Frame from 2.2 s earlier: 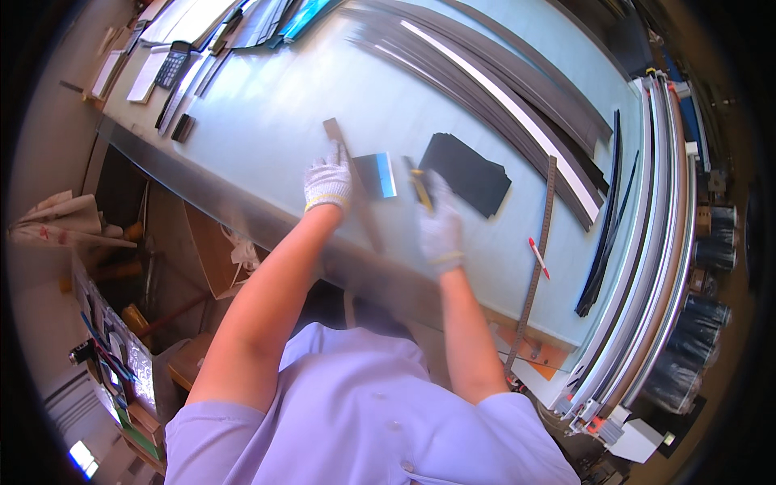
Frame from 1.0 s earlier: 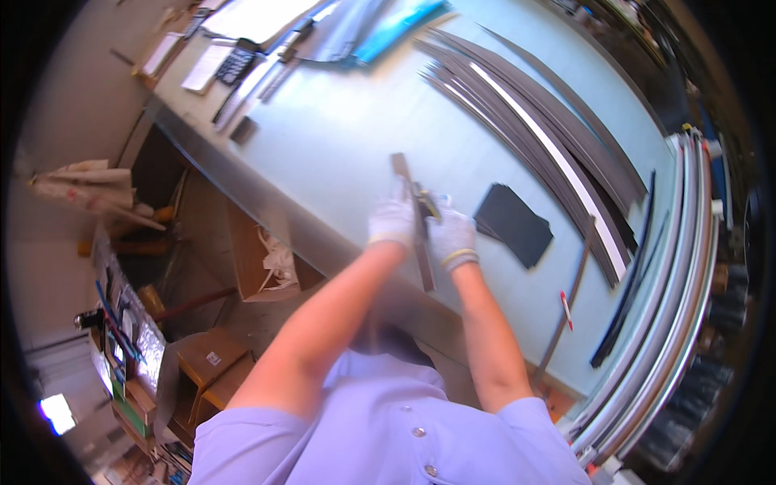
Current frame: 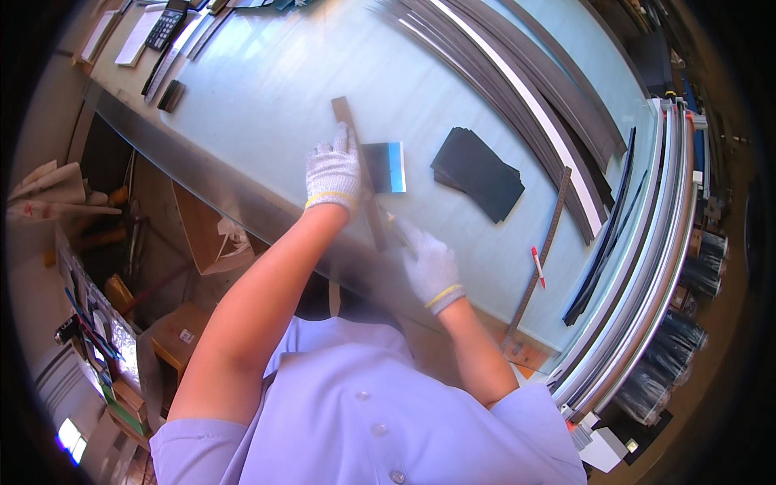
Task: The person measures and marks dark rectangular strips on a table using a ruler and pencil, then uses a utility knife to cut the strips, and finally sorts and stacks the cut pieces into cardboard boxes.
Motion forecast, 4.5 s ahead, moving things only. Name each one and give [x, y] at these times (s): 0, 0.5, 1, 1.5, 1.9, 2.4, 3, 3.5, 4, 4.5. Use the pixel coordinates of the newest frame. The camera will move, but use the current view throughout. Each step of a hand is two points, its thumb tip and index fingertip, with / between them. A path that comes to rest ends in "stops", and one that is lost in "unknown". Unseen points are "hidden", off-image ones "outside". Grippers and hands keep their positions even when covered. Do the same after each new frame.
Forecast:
short metal ruler: [360, 173] [363, 173] [361, 174] [363, 172] [361, 174] [364, 175] [364, 169] [483, 223] [527, 299] [527, 299]
yellow and black utility knife: [398, 233] [392, 221] [386, 199] [376, 160] [400, 224] [387, 210] [478, 267] [478, 267] [475, 261] [509, 297]
stack of dark rectangular sheets: [478, 173] [478, 173] [478, 173] [478, 173] [478, 173] [478, 173] [478, 173] [478, 173] [478, 173] [458, 222]
small dark square stack: hidden hidden hidden hidden hidden hidden [322, 151] [277, 119] [265, 115] [265, 115]
left hand: [359, 195]/[347, 129] [359, 195]/[349, 129] [356, 191]/[346, 128] [355, 189]/[348, 125] [359, 196]/[346, 129] [356, 190]/[345, 126] [358, 192]/[346, 141] [290, 134]/[274, 96] [420, 149]/[429, 110] [436, 229]/[458, 194]
right hand: [405, 246]/[398, 213] [403, 250]/[398, 217] [391, 216]/[388, 183] [381, 175]/[381, 146] [400, 234]/[399, 201] [393, 232]/[394, 202] [389, 229]/[407, 208] [471, 272]/[475, 266] [468, 276]/[490, 265] [470, 264]/[497, 256]

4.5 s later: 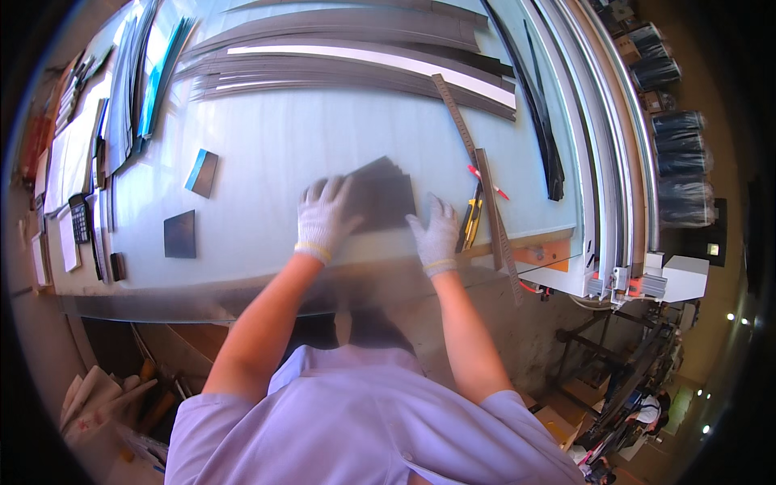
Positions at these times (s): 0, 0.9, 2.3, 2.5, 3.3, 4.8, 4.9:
stack of dark rectangular sheets: [370, 198] [270, 288] [293, 245] [295, 247] [292, 233] [291, 222] [288, 222]
left hand: [359, 217]/[351, 176] [260, 319]/[256, 304] [272, 269]/[272, 253] [270, 266]/[273, 253] [270, 262]/[269, 253] [264, 242]/[261, 236] [262, 244]/[260, 236]
right hand: [415, 220]/[431, 196] [299, 269]/[294, 246] [325, 235]/[316, 204] [324, 236]/[312, 207] [325, 219]/[323, 212] [499, 227]/[510, 225] [492, 227]/[503, 227]

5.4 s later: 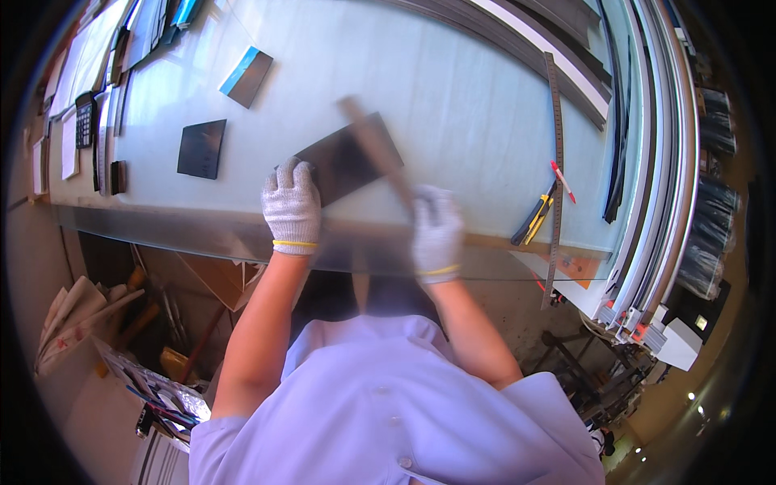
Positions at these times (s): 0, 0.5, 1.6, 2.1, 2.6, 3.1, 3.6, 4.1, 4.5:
short metal ruler: [381, 158] [325, 167] [333, 160] [333, 160] [334, 160] [334, 159] [332, 157] [345, 171] [342, 174]
stack of dark rectangular sheets: [343, 161] [348, 159] [349, 160] [349, 160] [350, 159] [349, 159] [350, 158] [349, 152] [339, 146]
left hand: [307, 180]/[308, 166] [305, 185]/[308, 162] [296, 186]/[307, 150] [295, 188]/[308, 150] [296, 190]/[308, 149] [297, 190]/[309, 149] [297, 187]/[311, 151] [335, 188]/[306, 145] [320, 189]/[292, 134]
right hand: [423, 202]/[423, 190] [384, 237]/[392, 212] [378, 243]/[386, 218] [377, 243]/[386, 219] [377, 242]/[385, 216] [376, 242]/[384, 217] [377, 241]/[384, 215] [376, 241]/[383, 212] [522, 221]/[553, 203]

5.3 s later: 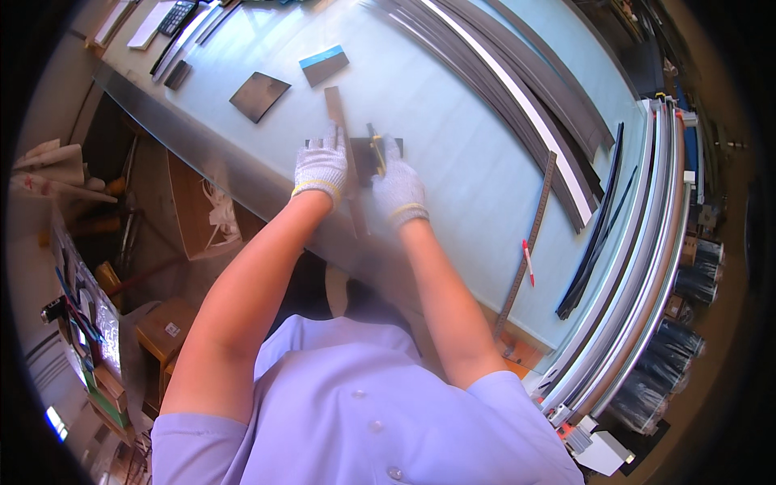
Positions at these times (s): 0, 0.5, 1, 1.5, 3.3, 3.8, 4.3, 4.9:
yellow and black utility knife: [377, 152] [369, 193] [362, 148] [364, 145] [361, 169] [358, 164] [360, 146] [359, 149]
stack of dark rectangular sheets: [361, 161] [362, 159] [382, 144] [388, 143] [386, 155] [387, 153] [408, 160] [409, 158]
right hand: [378, 176]/[388, 143] [373, 215]/[373, 176] [369, 167]/[368, 133] [372, 168]/[374, 134] [368, 191]/[369, 160] [368, 184]/[369, 154] [367, 169]/[370, 138] [369, 173]/[370, 143]

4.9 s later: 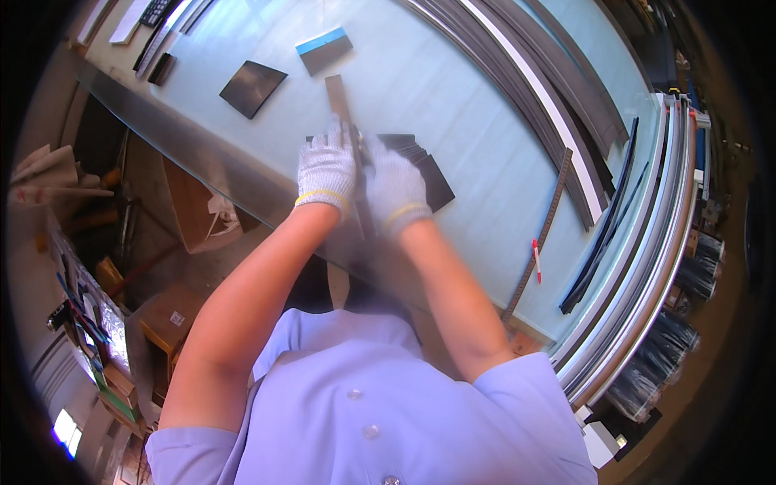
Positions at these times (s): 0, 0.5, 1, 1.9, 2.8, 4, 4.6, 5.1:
short metal ruler: [352, 158] [352, 158] [350, 160] [345, 160] [470, 213] [536, 321] stops
yellow and black utility knife: [363, 149] [364, 149] [382, 166] [496, 255] stops
stack of dark rectangular sheets: [420, 165] [418, 167] [409, 162] [430, 188] [430, 188] [442, 174] [397, 161] [398, 156]
dark square stack of cut sheets: hidden hidden hidden [330, 167] [330, 212] [361, 241] [340, 234] [353, 204]
left hand: [344, 189]/[338, 121] [344, 187]/[337, 122] [345, 189]/[337, 123] [333, 172]/[326, 133] [312, 235]/[299, 213] [344, 252]/[345, 213] [306, 249]/[292, 242] [340, 224]/[340, 215]
right hand: [373, 173]/[374, 140] [374, 172]/[376, 138] [383, 189]/[384, 153] [429, 234]/[441, 215] [463, 207]/[468, 191] [477, 188]/[490, 175] [364, 233]/[374, 216] [436, 167]/[441, 157]

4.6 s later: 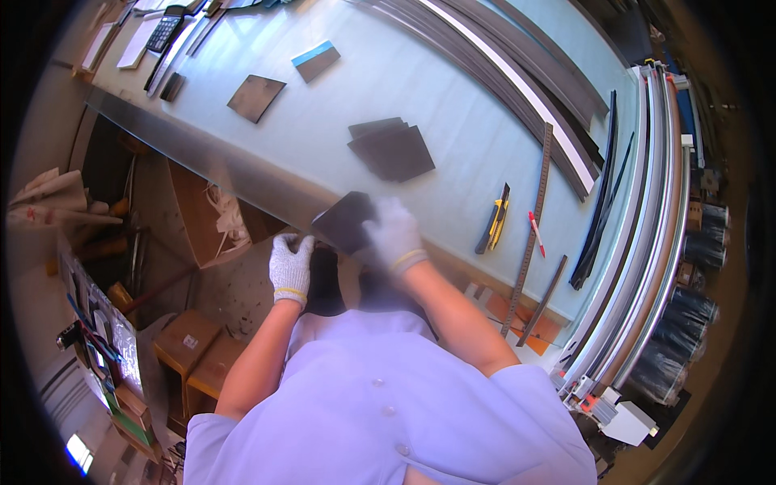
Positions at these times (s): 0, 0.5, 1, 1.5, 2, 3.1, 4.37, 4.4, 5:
stack of dark rectangular sheets: [392, 150] [393, 148] [321, 184] [282, 170] [283, 84] [244, 182] [270, 470] [271, 470] [222, 465]
blue-edged dark offcut: [315, 61] [315, 61] [315, 61] [315, 61] [315, 61] [317, 61] [204, 428] [204, 429] [193, 421]
dark square stack of cut sheets: [346, 223] [355, 191] hidden hidden hidden hidden hidden hidden hidden
left hand: [313, 241]/[300, 237] [344, 209]/[344, 204] [279, 232]/[282, 230] [272, 196]/[277, 192] [222, 210]/[230, 206] [240, 192]/[236, 182] [274, 471]/[275, 470] [275, 471]/[276, 470] [226, 468]/[228, 467]
right hand: [368, 220]/[376, 203] [428, 153]/[432, 146] [334, 183]/[334, 162] [284, 188]/[291, 179] [286, 79]/[289, 73] [327, 70]/[329, 41] [202, 426]/[201, 421] [202, 427]/[200, 422] [192, 415]/[193, 413]

